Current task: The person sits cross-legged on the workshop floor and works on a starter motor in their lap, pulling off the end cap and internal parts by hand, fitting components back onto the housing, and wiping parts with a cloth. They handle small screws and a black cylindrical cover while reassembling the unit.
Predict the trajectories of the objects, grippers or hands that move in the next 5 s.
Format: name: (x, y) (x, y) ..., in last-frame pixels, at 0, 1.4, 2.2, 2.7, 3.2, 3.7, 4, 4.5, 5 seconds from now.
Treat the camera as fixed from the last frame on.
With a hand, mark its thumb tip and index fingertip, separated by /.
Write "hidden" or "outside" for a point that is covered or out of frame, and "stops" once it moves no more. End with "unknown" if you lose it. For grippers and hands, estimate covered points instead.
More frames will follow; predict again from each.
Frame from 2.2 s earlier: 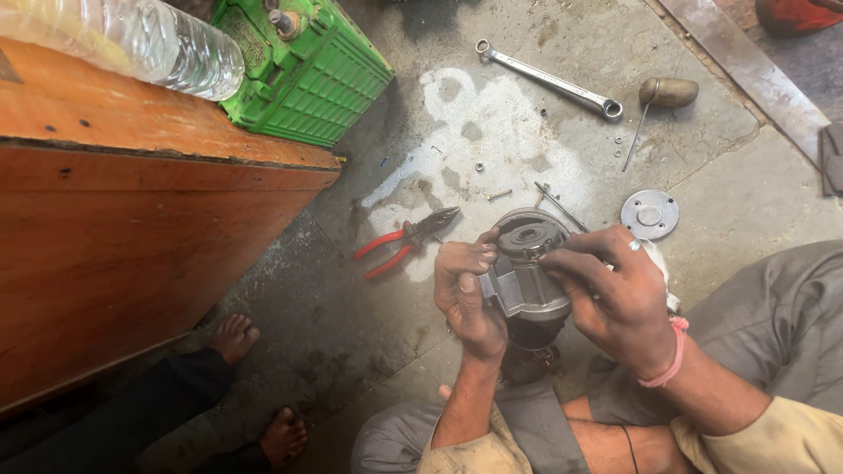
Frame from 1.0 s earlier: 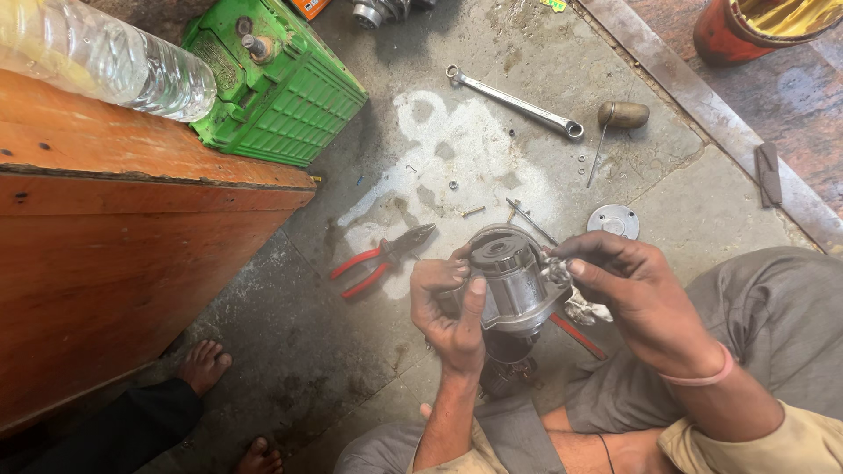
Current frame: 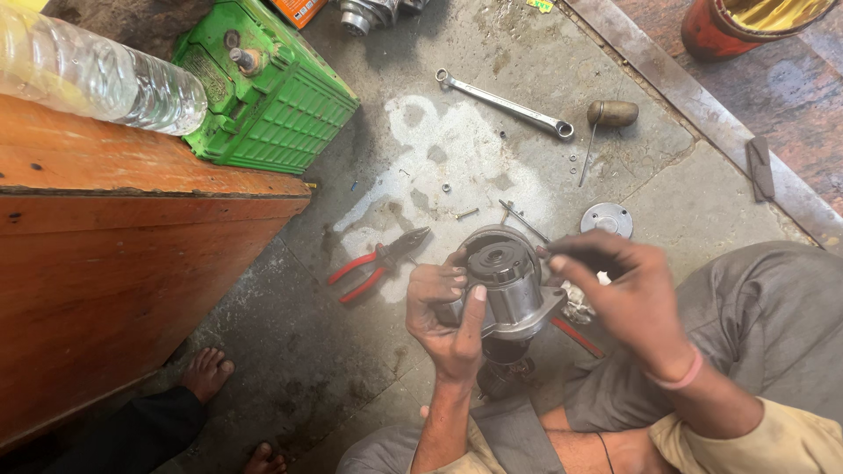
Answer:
grey metal starter motor housing: (504, 288) (509, 309) (516, 322) (499, 321) (500, 321) (490, 306) (495, 303) (512, 292) (528, 287)
small grease-blackened cotton wad: (547, 261) (560, 267) (571, 250) (541, 277) (556, 260) (568, 257) (600, 234) (529, 316) (547, 313)
left hand: (478, 289)/(457, 292) (494, 353)/(481, 366) (500, 364)/(485, 358) (482, 356)/(468, 338) (481, 361)/(471, 333) (472, 340)/(454, 307) (476, 337)/(461, 299) (502, 326)/(487, 287) (514, 313)/(494, 275)
right hand: (553, 266)/(548, 249) (574, 271)/(559, 256) (572, 259)/(564, 246) (546, 284)/(533, 275) (565, 261)/(544, 274) (575, 255)/(569, 247) (588, 242)/(587, 223) (545, 324)/(538, 296) (557, 318)/(546, 298)

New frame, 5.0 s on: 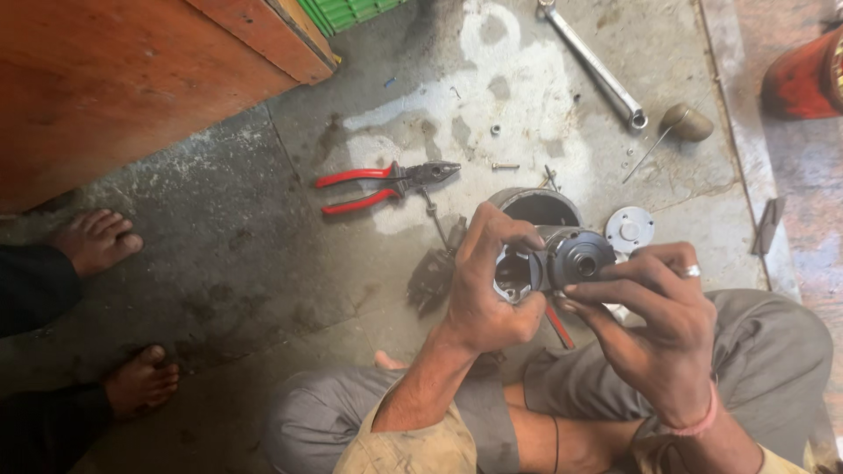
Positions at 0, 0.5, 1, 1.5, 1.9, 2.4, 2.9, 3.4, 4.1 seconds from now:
grey metal starter motor housing: (556, 263) (548, 259) (536, 255) (505, 252) (494, 238) (489, 240) (513, 245) (526, 259) (477, 222)
small grease-blackened cotton wad: (561, 295) (568, 301) (578, 263) (559, 250) (545, 240) hidden hidden hidden hidden
left hand: (524, 285)/(529, 241) (516, 277)/(520, 235) (509, 273)/(512, 235) (496, 267)/(489, 232) (475, 252)/(467, 220) (475, 254)/(468, 225) (488, 268)/(481, 230) (508, 288)/(488, 253) (511, 248)/(487, 238)
right hand: (566, 302)/(571, 280) (586, 300)/(594, 278) (589, 272)/(593, 253) (543, 229)/(557, 202) (552, 249)/(564, 240) (529, 226)/(542, 217) (555, 282)/(572, 267) (592, 274)/(584, 244) (470, 193)/(467, 192)

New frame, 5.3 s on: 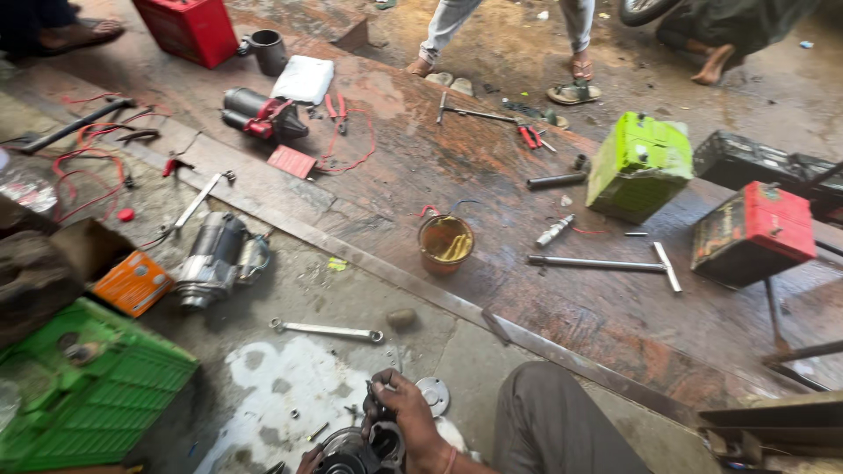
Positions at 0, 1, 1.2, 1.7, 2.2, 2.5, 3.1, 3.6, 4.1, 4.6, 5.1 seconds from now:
grey metal starter motor housing: (358, 456) (364, 450) (359, 446) (340, 441) (316, 452) (328, 433) (369, 407) (394, 418) (414, 440) (420, 450) (422, 456)
small grease-blackened cotton wad: (374, 390) (366, 390) (365, 389) (400, 383) hidden hidden hidden (471, 406) (433, 420) (407, 435) (400, 433)
left hand: (332, 438)/(333, 418) (392, 467)/(336, 436) (391, 464)/(334, 435) (387, 457)/(340, 419) (350, 451)/(302, 407) outside/(320, 404) (373, 454)/(338, 407) outside/(359, 418) (433, 460)/(384, 418) (426, 456)/(389, 429) (429, 461)/(390, 429)
right hand: (374, 385)/(372, 390) (369, 382)/(365, 389) (367, 383)/(362, 391) (394, 359)/(387, 360) (449, 370)/(436, 366) (446, 351)/(430, 347) (538, 375)/(512, 367) (477, 398)/(462, 389) (453, 418)/(442, 401) (436, 435)/(420, 421) (424, 424)/(411, 417)

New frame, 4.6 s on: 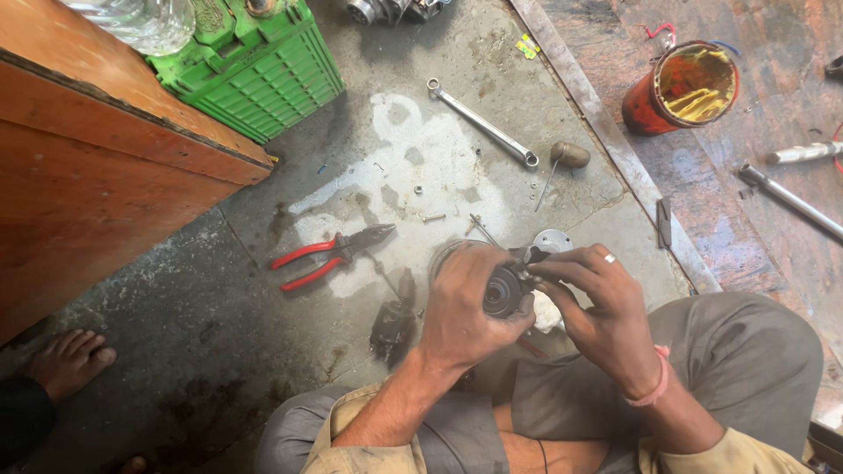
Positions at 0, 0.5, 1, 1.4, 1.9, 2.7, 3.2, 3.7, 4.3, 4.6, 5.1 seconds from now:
grey metal starter motor housing: (507, 286) (506, 290) (506, 285) (507, 284) (506, 278) (508, 276) (489, 280) stops
small grease-blackened cotton wad: (526, 274) (520, 267) (527, 282) (521, 266) (521, 270) (605, 281) (589, 270) stops
white cotton waste rag: (545, 311) (545, 311) (545, 311) (545, 311) (545, 311) (545, 311) (545, 311) (535, 304) (581, 346) (657, 282) (591, 336)
left hand: (529, 299)/(510, 258) (528, 304)/(511, 259) (531, 304)/(510, 258) (528, 301)/(508, 255) (527, 301)/(508, 256) (528, 292)/(507, 247) (487, 293)/(452, 260) (561, 368)/(569, 358) (560, 348)/(556, 337) (559, 353)/(542, 329) (598, 354)/(559, 291)
right hand: (544, 288)/(538, 268) (537, 272)/(532, 260) (540, 286)/(531, 270) (533, 270)/(530, 255) (535, 271)/(534, 253) (612, 274)/(605, 265) (632, 240)/(625, 222) (537, 271)/(551, 258) (579, 302)/(579, 291) (653, 248)/(646, 237) (584, 297)/(579, 285)

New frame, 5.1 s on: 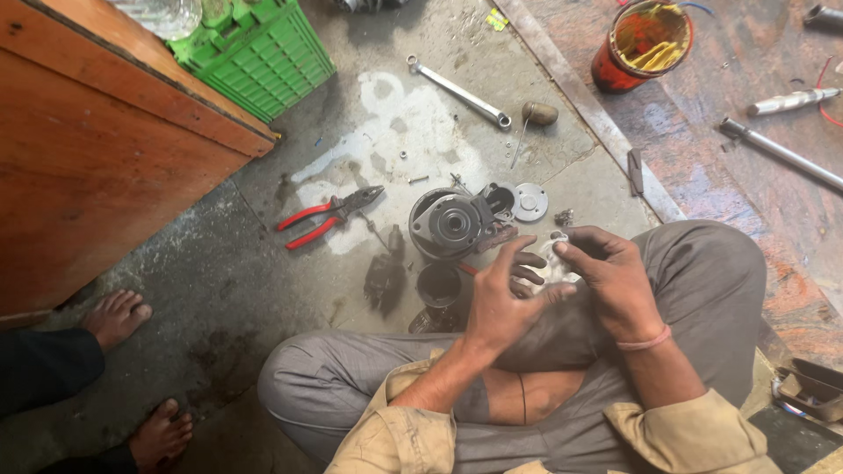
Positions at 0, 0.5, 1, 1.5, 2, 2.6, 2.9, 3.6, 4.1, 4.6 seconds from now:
grey metal starter motor housing: (460, 220) (460, 220) (460, 220) (460, 220) (460, 220) (480, 215) (474, 222) (495, 215) (488, 214) (487, 214)
white cotton waste rag: (553, 265) (557, 265) (545, 272) (538, 273) (529, 275) stops
small white cotton tuft: hidden hidden (560, 220) (531, 250) (535, 225) (580, 191) (461, 204) (462, 222) (456, 232) hidden
left hand: (570, 291)/(535, 238) (539, 269)/(529, 260) (550, 290)/(539, 265) (532, 268)/(514, 250) (514, 261)/(483, 241) (514, 241)/(471, 195) (500, 233)/(472, 194) (498, 233)/(476, 201) (495, 239)/(470, 200) (501, 242)/(472, 203)
right hand: (563, 247)/(559, 237) (584, 255)/(573, 244) (550, 226)/(548, 217) (533, 253)/(523, 266) (542, 229)/(532, 227) (574, 196)/(577, 191) (477, 215)/(477, 202) (458, 275)/(457, 227) (468, 249)/(463, 232) (473, 252)/(456, 229)

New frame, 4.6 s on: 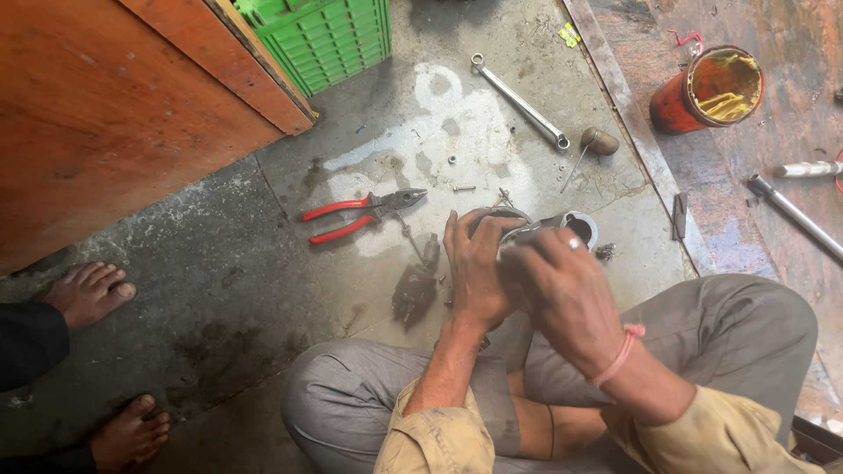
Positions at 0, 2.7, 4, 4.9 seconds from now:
grey metal starter motor housing: (537, 240) (509, 242) (509, 242) (517, 246)
left hand: (543, 270)/(520, 225) (400, 350)/(472, 335) (521, 363)/(570, 340) (525, 289)/(515, 196)
right hand: (523, 280)/(512, 254) (605, 324)/(617, 274) (581, 339)/(606, 295) (542, 258)/(544, 243)

